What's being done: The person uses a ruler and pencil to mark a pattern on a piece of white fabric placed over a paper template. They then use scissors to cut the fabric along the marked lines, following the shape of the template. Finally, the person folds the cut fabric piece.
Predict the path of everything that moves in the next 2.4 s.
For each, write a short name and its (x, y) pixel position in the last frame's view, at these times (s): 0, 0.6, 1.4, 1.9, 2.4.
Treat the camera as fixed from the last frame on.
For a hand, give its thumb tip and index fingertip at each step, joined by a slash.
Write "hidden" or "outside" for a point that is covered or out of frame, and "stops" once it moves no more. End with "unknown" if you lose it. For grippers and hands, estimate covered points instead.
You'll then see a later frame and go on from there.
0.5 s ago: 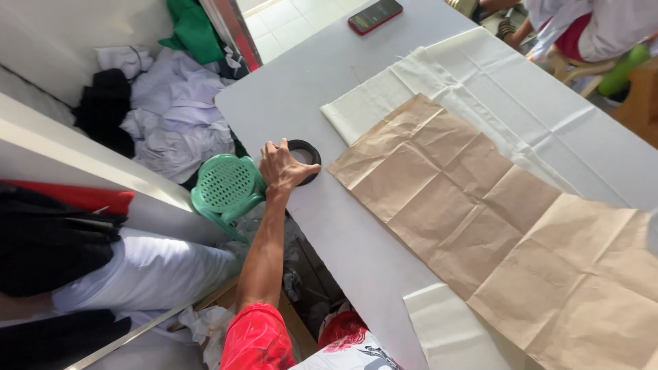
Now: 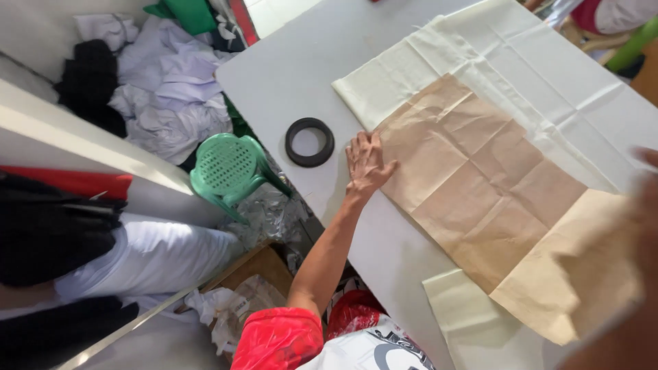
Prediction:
brown paper pattern template: (504, 211) (487, 197) (466, 196) (527, 237) (477, 204)
left hand: (399, 163)/(379, 140) (356, 149)/(362, 154) (394, 150)/(384, 140) (433, 190)/(424, 192) (414, 184)/(416, 201)
right hand: (652, 185)/(638, 158) (380, 209)/(380, 180) (531, 267)/(548, 278) (618, 264)/(625, 271) (479, 204)/(498, 192)

